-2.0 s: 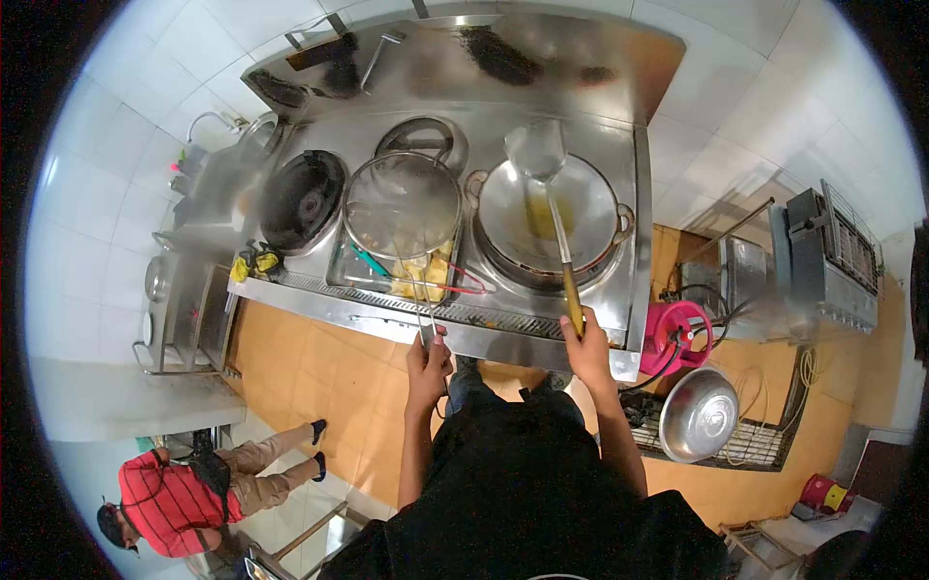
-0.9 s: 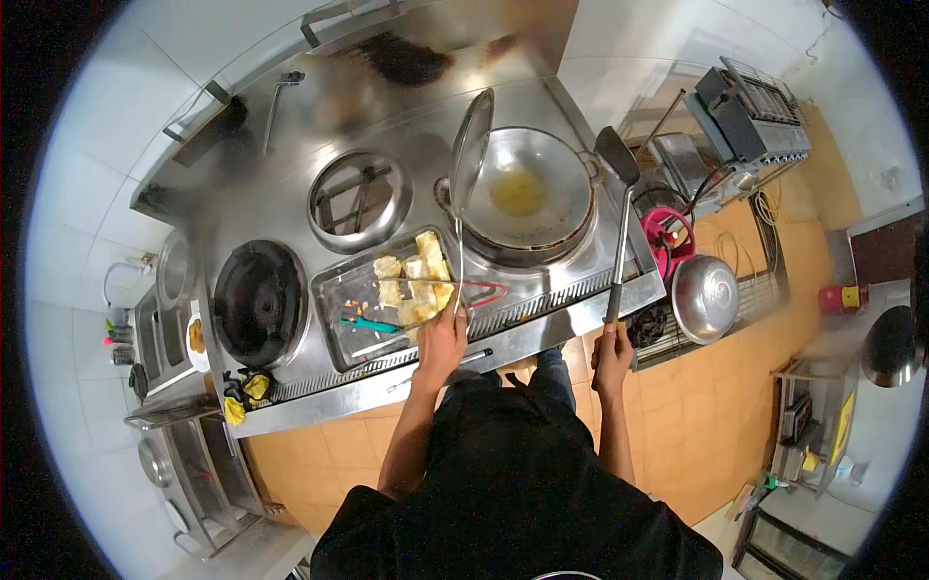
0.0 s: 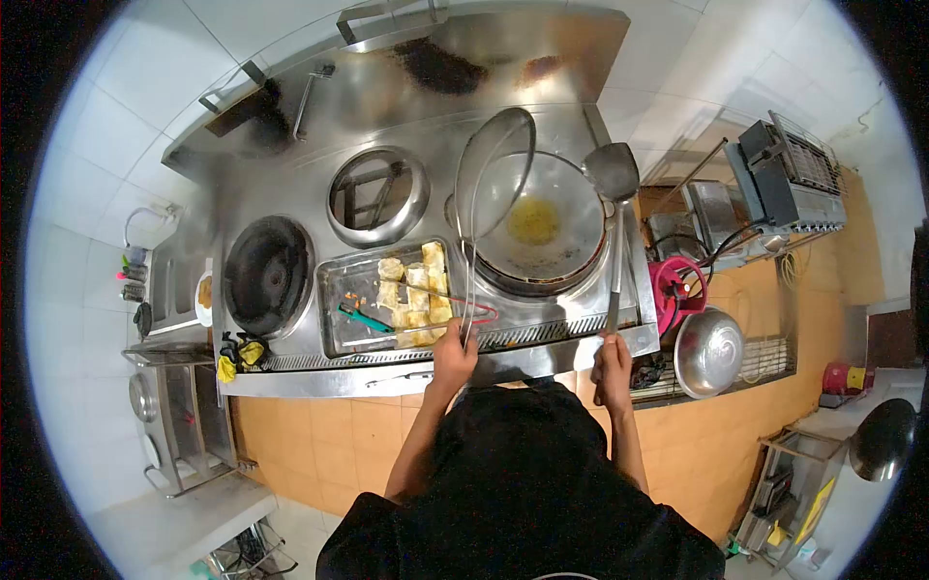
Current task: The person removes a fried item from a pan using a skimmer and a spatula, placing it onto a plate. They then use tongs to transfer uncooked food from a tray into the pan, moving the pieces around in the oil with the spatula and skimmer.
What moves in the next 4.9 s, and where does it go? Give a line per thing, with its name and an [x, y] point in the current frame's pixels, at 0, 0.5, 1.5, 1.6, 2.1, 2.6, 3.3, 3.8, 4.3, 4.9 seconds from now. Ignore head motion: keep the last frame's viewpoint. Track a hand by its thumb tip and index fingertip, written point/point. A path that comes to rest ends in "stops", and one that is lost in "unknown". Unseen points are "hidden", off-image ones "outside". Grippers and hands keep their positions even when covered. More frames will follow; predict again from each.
wire mesh skimmer: [492, 184] [488, 182] [427, 183] [412, 186] [347, 203] [360, 201] [436, 167] [470, 188] [519, 253] [509, 271]
metal spatula with wooden handle: [617, 254] [538, 230] [479, 253] [462, 251] [394, 269] [404, 254] [471, 233] [637, 233] [663, 267] [647, 267]
left hand: [474, 330]/[466, 321] [533, 293]/[532, 304] [481, 314]/[480, 310] [466, 317]/[466, 313] [413, 339]/[409, 331] [430, 317]/[427, 309] [491, 325]/[474, 303] [452, 328]/[445, 320] [438, 357]/[434, 339] [427, 362]/[421, 346]
right hand: [611, 333]/[599, 335] [546, 316]/[534, 327] [512, 362]/[518, 359] [493, 360]/[497, 353] [433, 340]/[427, 337] [423, 371]/[431, 337] [472, 354]/[483, 335] [564, 357]/[576, 346] [586, 362]/[599, 353] [584, 363]/[595, 355]

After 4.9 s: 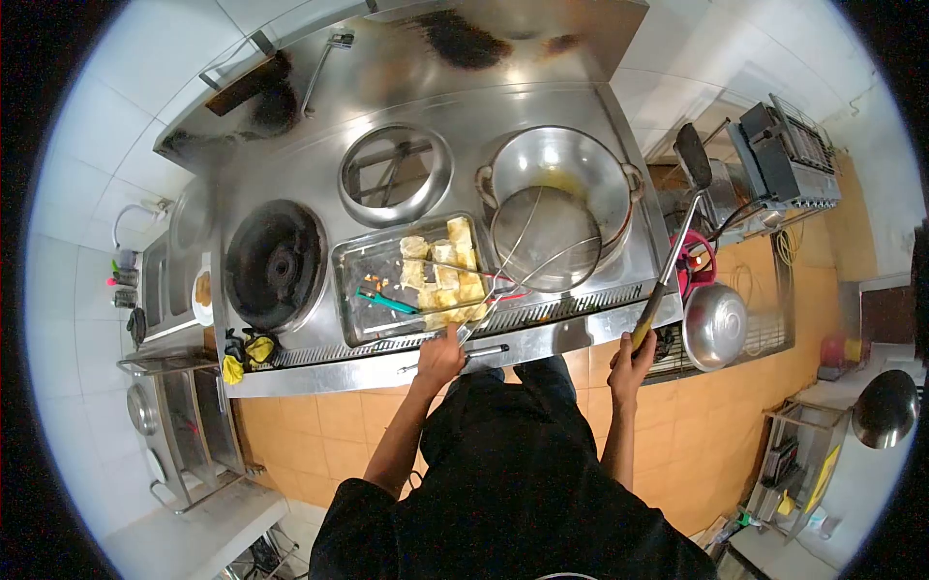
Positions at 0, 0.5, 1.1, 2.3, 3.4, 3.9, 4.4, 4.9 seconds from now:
metal spatula with wooden handle: [681, 235] [661, 239] [642, 273] [633, 259] [631, 264] [635, 263] stops
left hand: [460, 343]/[453, 326] [464, 342]/[456, 322] [462, 345]/[449, 326] [462, 351]/[451, 339] [456, 355]/[447, 343] [470, 349]/[450, 339] [428, 332]/[417, 318] [394, 321]/[384, 304]
right hand: [627, 330]/[635, 323] [618, 332]/[626, 324] [654, 353]/[663, 341] [665, 324]/[672, 309] [679, 322]/[685, 311] [688, 315]/[702, 297] [584, 271]/[586, 252] [471, 303]/[460, 260]

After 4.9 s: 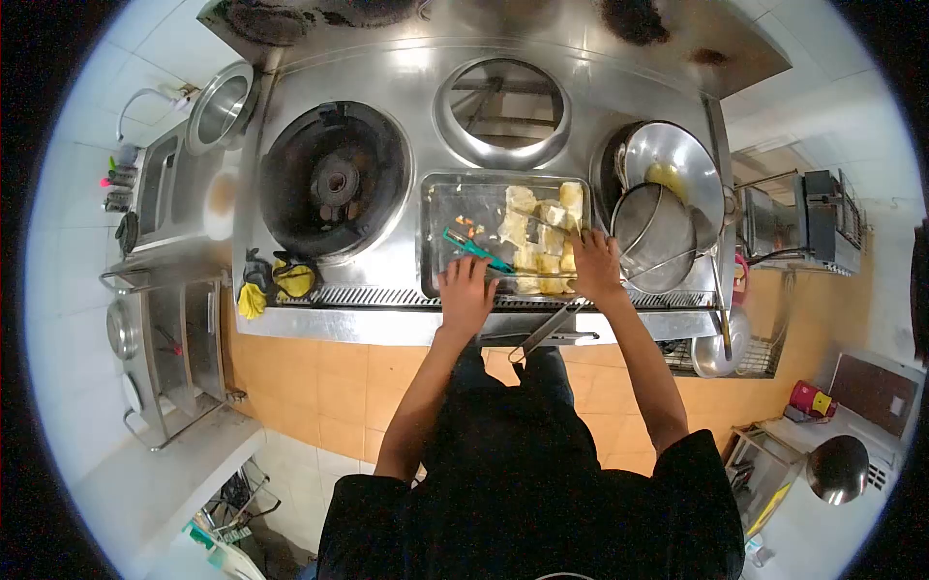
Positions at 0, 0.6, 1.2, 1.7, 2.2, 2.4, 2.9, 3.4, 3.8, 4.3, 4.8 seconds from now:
red-handled metal tongs: [559, 255] [560, 247] [551, 247] [519, 309] [517, 300] [516, 296] [515, 295] [515, 286] stops
left hand: [495, 279]/[489, 258] [463, 281]/[457, 261] [451, 267]/[443, 251] [466, 260]/[461, 244] [463, 266]/[459, 252] [464, 269]/[460, 255] [462, 269]/[458, 255] [469, 263]/[468, 247] [508, 231]/[515, 224] [510, 226]/[513, 219] [510, 223]/[512, 219]
right hand: [573, 275]/[575, 230] [563, 268]/[571, 227] [540, 248]/[539, 239] [528, 307]/[506, 325] [524, 304]/[502, 320] [527, 295]/[503, 320] [526, 292]/[501, 314] [526, 284]/[500, 304] [524, 297]/[505, 297] [514, 302]/[503, 302] [515, 300]/[500, 303]

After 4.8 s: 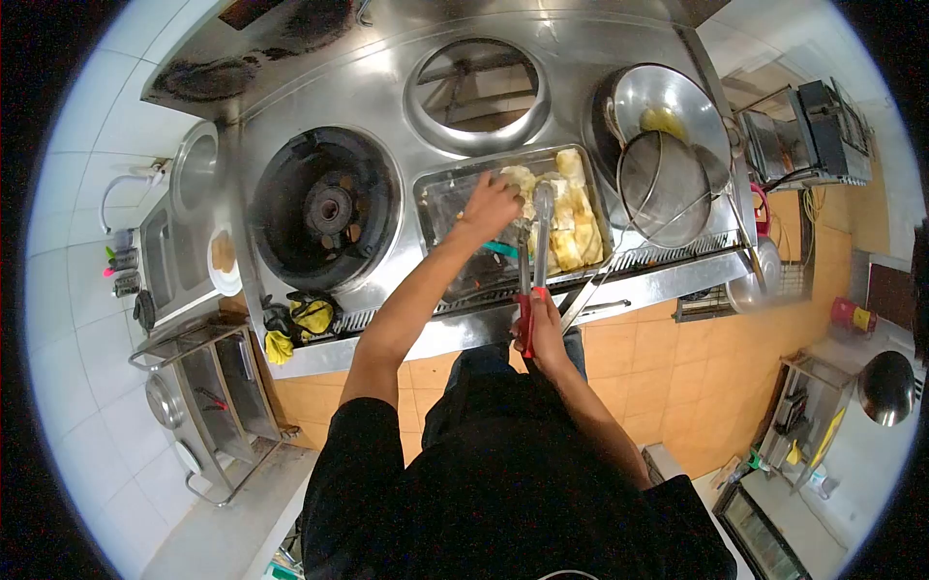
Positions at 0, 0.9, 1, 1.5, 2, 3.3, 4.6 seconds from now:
red-handled metal tongs: [533, 270] [531, 259] [531, 256] [531, 250] [529, 247] [538, 240] [625, 250]
left hand: [512, 207]/[513, 202] [501, 194]/[514, 167] [499, 195]/[515, 166] [495, 198]/[507, 167] [497, 198]/[509, 166] [497, 197]/[511, 166] [559, 197]/[559, 175]
right hand: [535, 287]/[521, 293] [535, 271]/[519, 280] [534, 268]/[517, 277] [534, 260]/[518, 268] [532, 255]/[518, 265] [544, 243]/[526, 255] [640, 279]/[615, 277]

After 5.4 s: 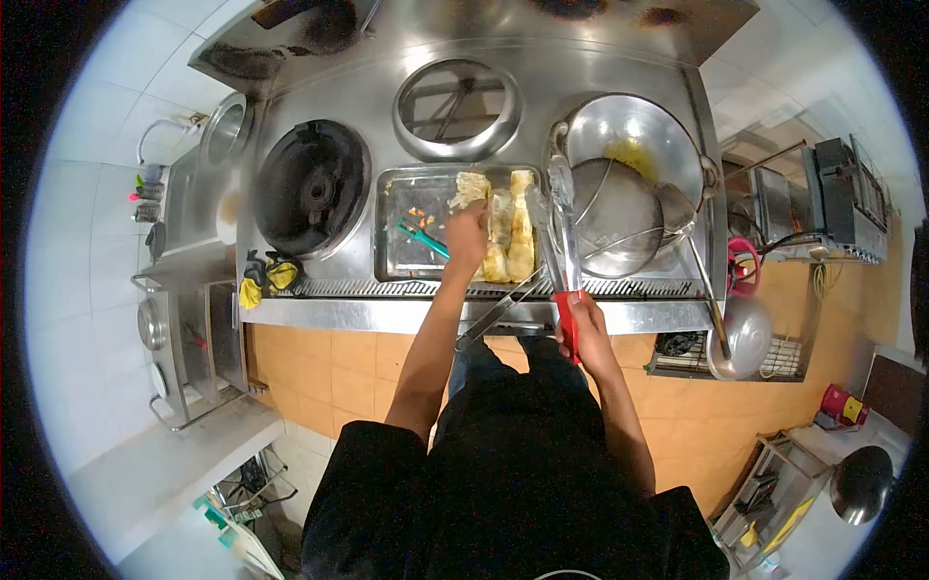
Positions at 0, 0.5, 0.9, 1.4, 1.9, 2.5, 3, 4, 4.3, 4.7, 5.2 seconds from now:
red-handled metal tongs: [563, 258] [559, 263] [550, 265] [542, 267] [531, 267] [465, 285] [480, 289] [430, 252] stops
folded yellow spring roll: [492, 258] [494, 257] [498, 255] [489, 256] [454, 251] [371, 253] [397, 252] [676, 179] [671, 155] [636, 157] [631, 158]
left hand: [485, 216]/[485, 202] [489, 252]/[488, 237] [489, 260]/[500, 244] [475, 258]/[488, 248] [450, 255]/[446, 246] [362, 251]/[363, 254] [385, 252]/[390, 252] [674, 179]/[668, 172] [653, 151]/[642, 133] [545, 244]/[536, 226] [533, 263]/[523, 246]
right hand: [573, 290]/[555, 297] [568, 285]/[550, 296] [556, 287]/[539, 296] [541, 291]/[525, 299] [510, 293]/[508, 292] [455, 314]/[468, 278] [465, 316]/[476, 281] [689, 180]/[687, 168] [674, 150]/[674, 138] [640, 152]/[636, 139] [636, 157]/[635, 143]

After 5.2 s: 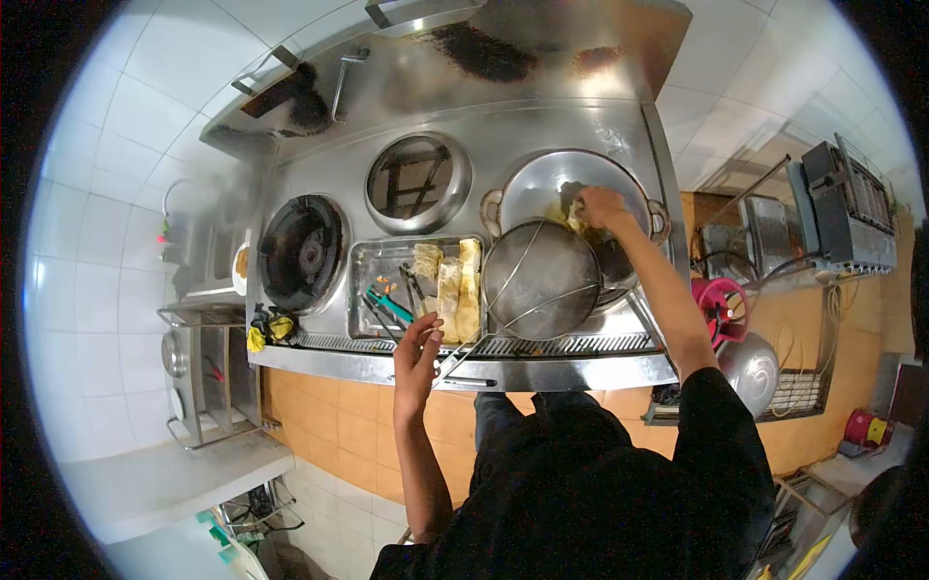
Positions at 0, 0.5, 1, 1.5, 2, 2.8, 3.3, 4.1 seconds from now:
left hand: [437, 330]/[435, 315] [444, 330]/[441, 314] [471, 313]/[472, 302] [513, 308]/[513, 307] [511, 309]/[512, 309] [489, 310]/[491, 310] [487, 316]/[488, 318] [469, 313]/[470, 320]
right hand: [581, 212]/[581, 198] [594, 195]/[594, 183] [637, 271]/[644, 273] [659, 325]/[660, 326] [669, 352]/[679, 338] [664, 351]/[670, 341] [655, 349]/[661, 339] [665, 350]/[679, 337]

